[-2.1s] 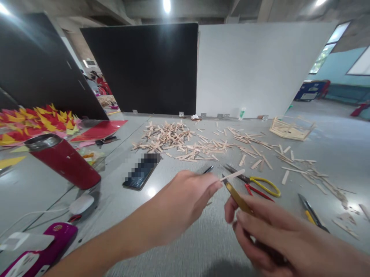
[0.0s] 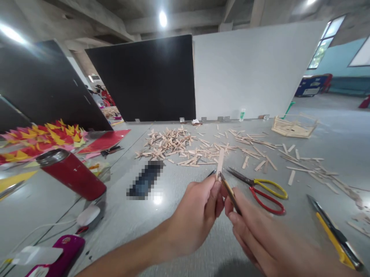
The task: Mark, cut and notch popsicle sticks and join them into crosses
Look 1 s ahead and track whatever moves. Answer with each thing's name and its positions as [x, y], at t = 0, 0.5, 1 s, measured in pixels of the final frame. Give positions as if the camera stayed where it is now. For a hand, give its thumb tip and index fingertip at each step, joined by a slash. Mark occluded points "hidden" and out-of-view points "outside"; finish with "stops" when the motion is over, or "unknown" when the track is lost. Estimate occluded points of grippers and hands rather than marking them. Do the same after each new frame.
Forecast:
wooden popsicle stick: [220, 163] [221, 165] [203, 151]
left hand: [224, 184]/[221, 208] [226, 187]/[226, 208] [203, 163]/[204, 179]

